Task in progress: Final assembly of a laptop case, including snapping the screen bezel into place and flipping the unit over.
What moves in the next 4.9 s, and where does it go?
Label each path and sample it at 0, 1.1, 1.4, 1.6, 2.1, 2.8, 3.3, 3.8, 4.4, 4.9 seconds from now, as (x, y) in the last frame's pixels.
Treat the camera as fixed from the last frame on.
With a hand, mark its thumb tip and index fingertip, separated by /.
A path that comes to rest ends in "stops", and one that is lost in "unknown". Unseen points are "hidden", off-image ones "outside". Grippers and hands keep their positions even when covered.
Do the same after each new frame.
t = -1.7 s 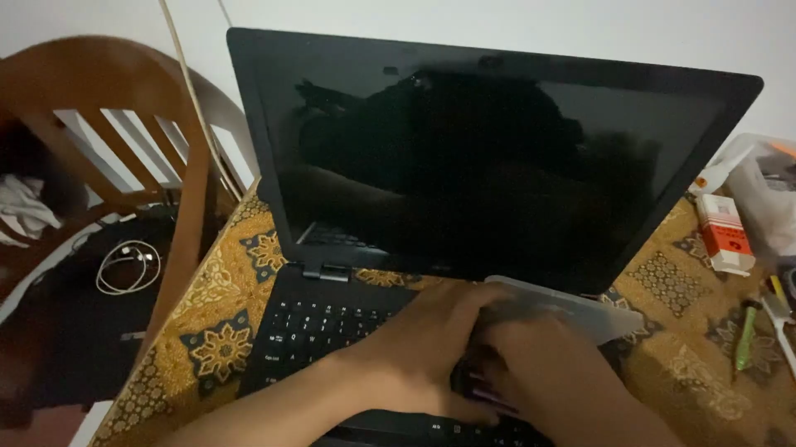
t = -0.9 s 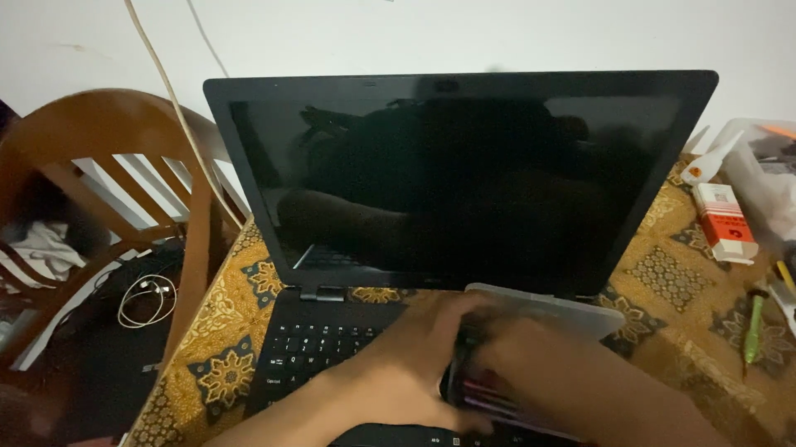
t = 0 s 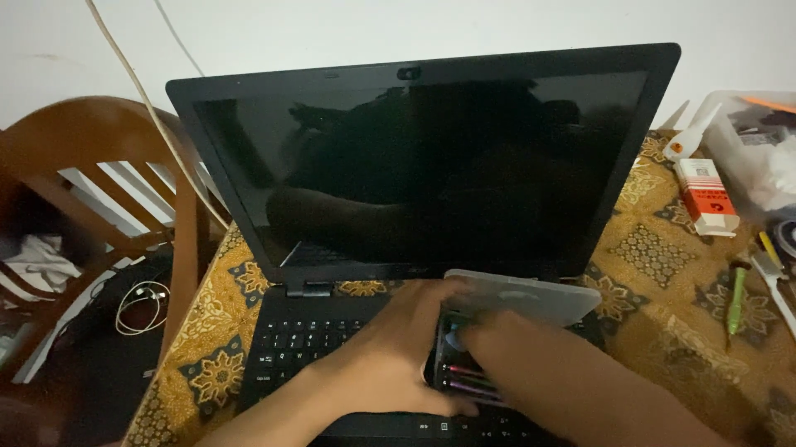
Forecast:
clear plastic tool box with lid: (510, 333) (506, 324) (504, 330) (504, 339) (510, 346) (502, 339) (505, 335) (543, 353) outside outside
left hand: (470, 416)/(469, 288) (465, 408)/(464, 275) (465, 404)/(462, 273) (468, 394)/(454, 298) (468, 382)/(442, 280) (464, 383)/(474, 321) (467, 369)/(477, 336) (487, 395)/(492, 339) (436, 397)/(438, 320) (514, 352)/(493, 290)
right hand: (470, 373)/(432, 324) (483, 350)/(451, 334) (487, 367)/(445, 338) (582, 353)/(579, 344) (604, 292)/(572, 287) (527, 348)/(530, 302) (521, 336)/(558, 334) (559, 321)/(602, 330) outside outside

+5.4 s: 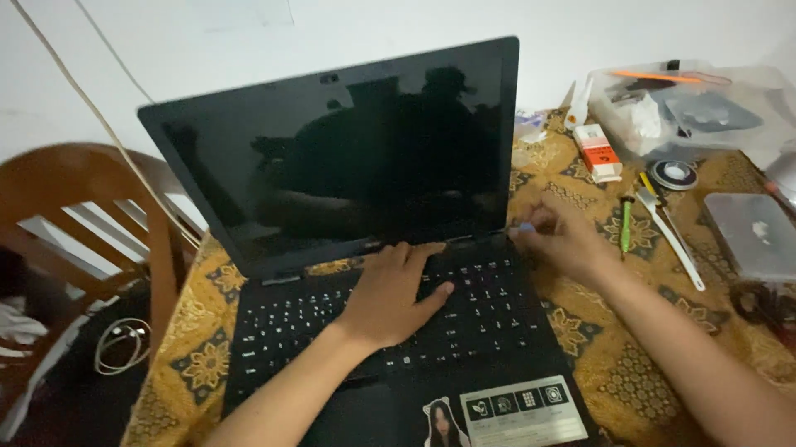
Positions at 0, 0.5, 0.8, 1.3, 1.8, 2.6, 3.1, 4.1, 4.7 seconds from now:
small blue pry pick: (526, 228) (515, 234) (515, 234) (515, 239) (513, 235) (537, 288) (554, 324) (587, 395) (588, 386)
right hand: (519, 234)/(520, 219) (518, 235)/(517, 228) (522, 231)/(522, 228) (517, 231)/(520, 230) (516, 231)/(523, 234) (526, 257)/(529, 258) (557, 320)/(557, 329) (591, 395)/(589, 394) (591, 385)/(586, 388)

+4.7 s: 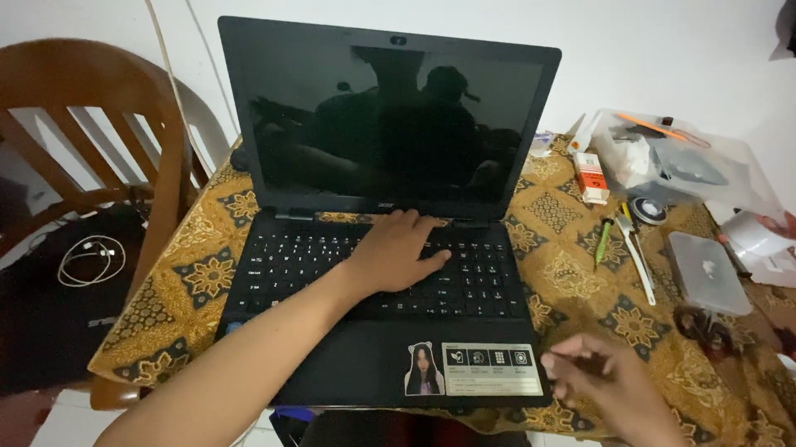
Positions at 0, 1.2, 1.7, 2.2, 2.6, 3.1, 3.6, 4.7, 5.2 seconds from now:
small blue pry pick: (549, 368) (517, 245) (521, 273) (550, 366) (559, 400) (555, 411) (552, 413) (538, 421) (500, 423)
left hand: (450, 254)/(442, 222) (451, 251)/(442, 224) (454, 248)/(446, 225) (455, 247)/(445, 226) (451, 252)/(443, 221) (528, 420)/(541, 369) (535, 417)/(546, 369) (315, 302)/(316, 251) (267, 294)/(267, 266)
right hand: (551, 366)/(546, 369) (520, 240)/(523, 240) (524, 267)/(522, 269) (547, 358)/(544, 363) (559, 391)/(558, 392) (555, 393)/(553, 410) (559, 400)/(563, 407) outside/(546, 416) (491, 444)/(478, 413)

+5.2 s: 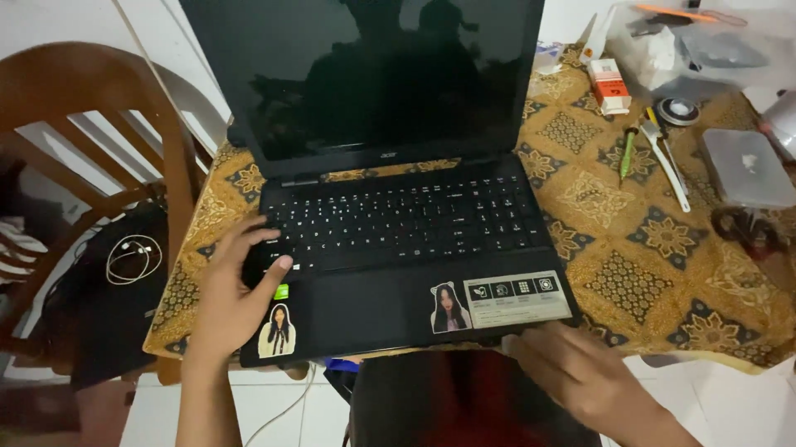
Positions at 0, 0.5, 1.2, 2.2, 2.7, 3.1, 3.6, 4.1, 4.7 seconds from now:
small blue pry pick: (533, 346) (489, 353) (373, 367) (507, 349) (360, 366) (295, 367) (287, 365) (229, 366) hidden
left hand: (286, 257)/(282, 231) (283, 262)/(282, 238) (283, 259)/(282, 238) (280, 256)/(279, 235) (276, 256)/(276, 236) (265, 256)/(275, 238) (202, 322)/(235, 300) (188, 369)/(223, 324) (278, 359)/(236, 319)
right hand: (526, 365)/(509, 338) (511, 373)/(491, 348) (379, 376)/(377, 367) (527, 367)/(511, 350) (370, 369)/(365, 367) (306, 376)/(303, 371) (299, 374)/(311, 376) (249, 367)/(249, 376) (578, 305)/(579, 274)

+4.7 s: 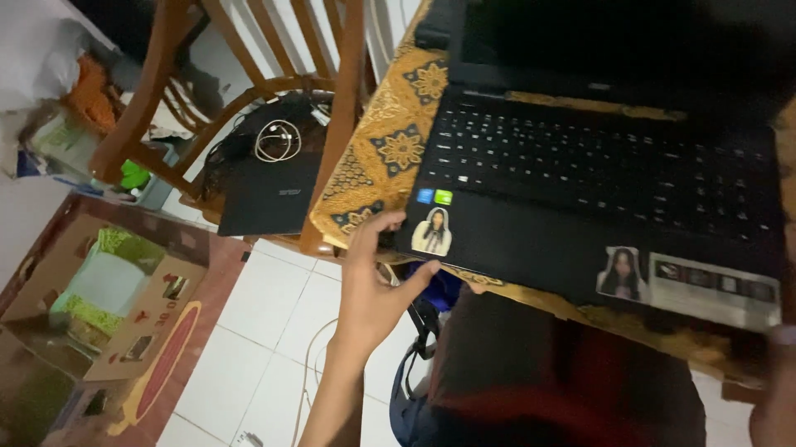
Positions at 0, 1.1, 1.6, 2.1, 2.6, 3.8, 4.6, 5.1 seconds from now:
small blue pry pick: hidden outside (730, 346) (656, 327) (584, 310) (466, 279) (453, 277) (446, 273)
left hand: (434, 263)/(406, 214) (654, 357)/(645, 305) (793, 374)/outside (632, 323)/(653, 328) (580, 323)/(585, 321) (460, 291)/(463, 289) (451, 290)/(455, 287) (443, 286)/(449, 285)
right hand: (776, 322)/(780, 289) outside (759, 366)/(774, 350) (755, 360)/outside (763, 359)/outside (753, 354)/outside (752, 350)/(784, 307) (751, 350)/outside

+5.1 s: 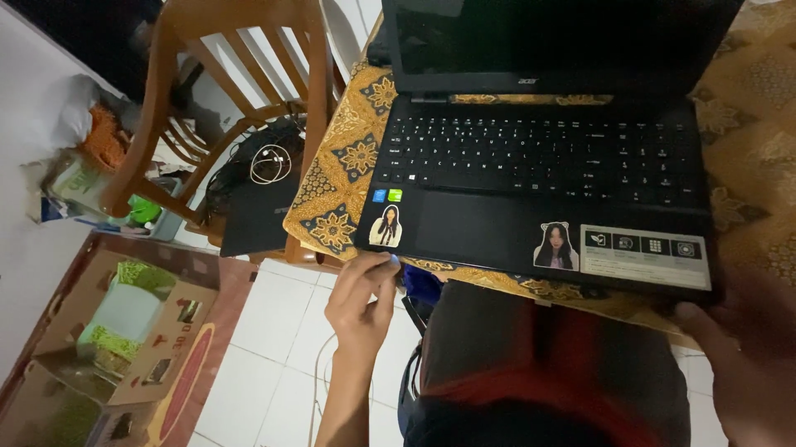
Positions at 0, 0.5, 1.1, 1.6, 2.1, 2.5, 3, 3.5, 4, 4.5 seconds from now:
small blue pry pick: (393, 258) (362, 254) (384, 275) (427, 272) (424, 273) (427, 271) (425, 273) (423, 270) (409, 267) (412, 267)
left hand: (392, 270)/(397, 268) (365, 263)/(368, 260) (397, 279)/(395, 267) (425, 269)/(419, 262) (418, 269)/(413, 264) (421, 268)/(406, 273) (421, 269)/(395, 274) (419, 265)/(389, 265) (401, 264)/(363, 258) (405, 260)/(363, 256)
right hand: (686, 305)/(728, 267) (688, 305)/(731, 270) (686, 305)/(708, 266) (685, 310)/(740, 270) (683, 308)/(737, 274) (683, 315)/(743, 278) (684, 312)/(740, 275) (700, 302)/(724, 270) (690, 306)/(709, 270) (530, 286)/(520, 238)

